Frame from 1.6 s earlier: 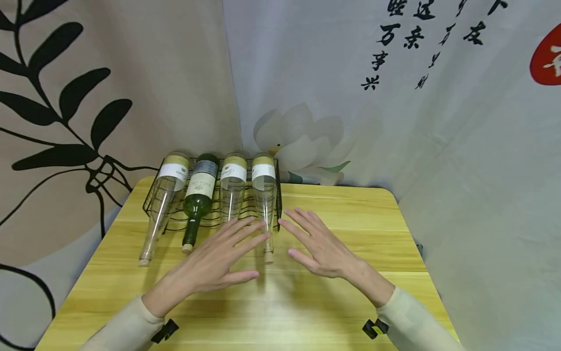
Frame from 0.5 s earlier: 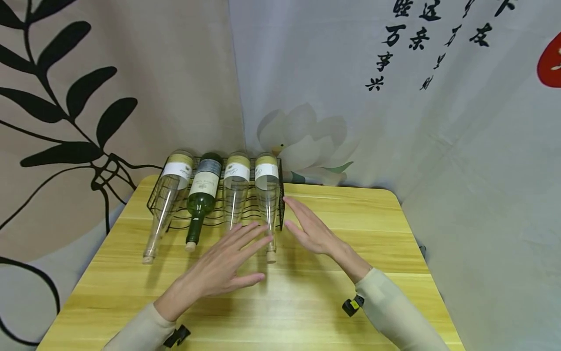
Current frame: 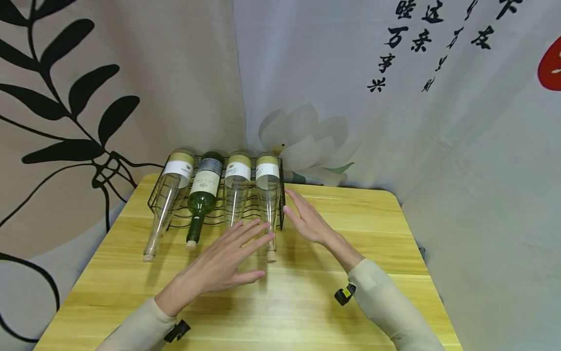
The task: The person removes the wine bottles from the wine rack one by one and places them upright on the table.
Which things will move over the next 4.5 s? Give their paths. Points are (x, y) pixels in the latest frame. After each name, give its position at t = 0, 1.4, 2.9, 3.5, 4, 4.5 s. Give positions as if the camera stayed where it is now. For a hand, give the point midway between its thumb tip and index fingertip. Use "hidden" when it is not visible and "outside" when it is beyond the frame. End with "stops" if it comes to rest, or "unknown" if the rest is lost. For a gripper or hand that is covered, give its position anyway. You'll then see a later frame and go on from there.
left hand: (264, 255) (268, 253) (268, 254) (269, 245) (268, 241) (268, 239)

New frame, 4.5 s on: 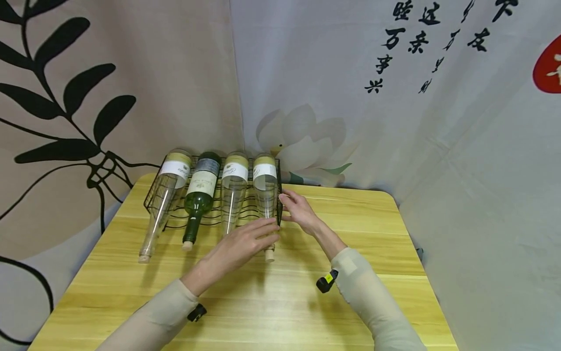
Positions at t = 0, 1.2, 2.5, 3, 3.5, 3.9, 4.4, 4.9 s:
clear glass wine bottle with cork: (266, 197) (265, 196) (264, 184) (264, 180) (264, 176) (264, 173) stops
left hand: (265, 239) (264, 234) (258, 204) (258, 194) (262, 183) (263, 176) (262, 171) (259, 166)

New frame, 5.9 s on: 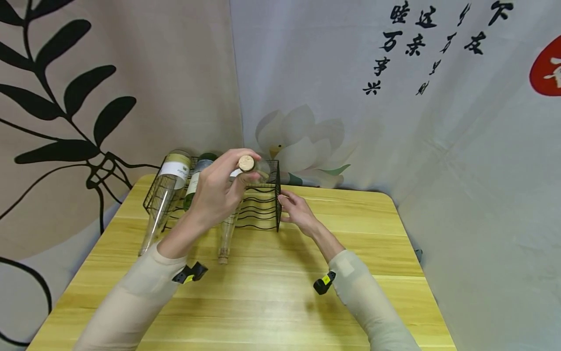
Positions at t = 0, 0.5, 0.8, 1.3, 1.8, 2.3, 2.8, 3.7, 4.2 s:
clear glass wine bottle with cork: (258, 171) (250, 181) (251, 186) (259, 203) (266, 232) (268, 254) (269, 266) (270, 269) (272, 271)
left hand: (255, 166) (250, 171) (251, 175) (259, 186) (270, 208) (273, 225) (276, 236) (280, 238) (283, 241)

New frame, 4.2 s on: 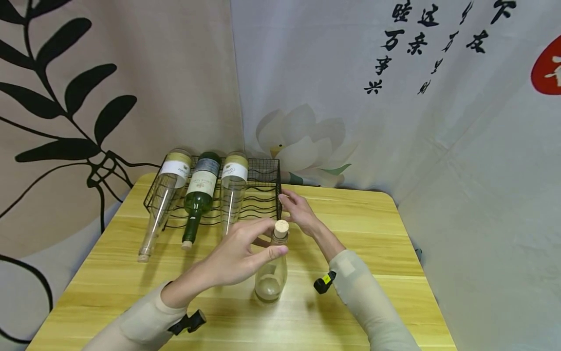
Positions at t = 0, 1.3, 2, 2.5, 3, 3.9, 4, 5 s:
left hand: (284, 241) (285, 239) (267, 233) (223, 207) (188, 188) (143, 169) (142, 170) (141, 188)

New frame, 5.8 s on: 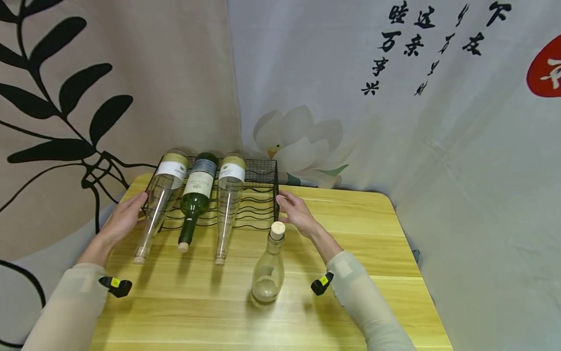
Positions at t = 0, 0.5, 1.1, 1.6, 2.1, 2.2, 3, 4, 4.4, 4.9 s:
clear glass wine bottle with cork: (269, 272) (269, 272) (269, 272) (269, 272) (269, 272) (269, 272) (269, 272) (270, 271) (275, 268) (282, 263)
right hand: (273, 193) (273, 193) (282, 192) (290, 200) (279, 221) (276, 226) (262, 240) (262, 246) (269, 244) (277, 238)

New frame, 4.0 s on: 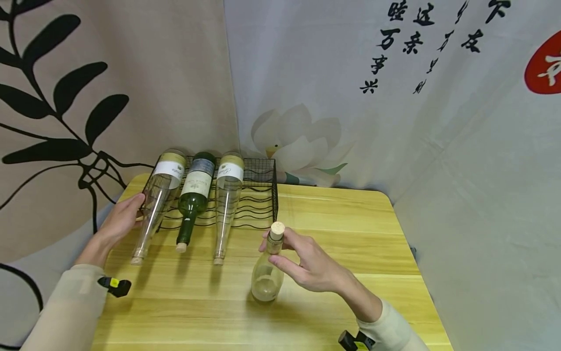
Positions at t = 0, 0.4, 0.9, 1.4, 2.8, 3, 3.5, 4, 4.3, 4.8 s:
clear glass wine bottle with cork: (269, 271) (274, 268) (282, 262) (293, 250) (320, 223) (324, 220) (337, 213) (349, 207) (355, 203) (362, 199)
right hand: (261, 246) (268, 244) (276, 238) (291, 227) (322, 199) (327, 197) (340, 189) (355, 179) (361, 176) (369, 171)

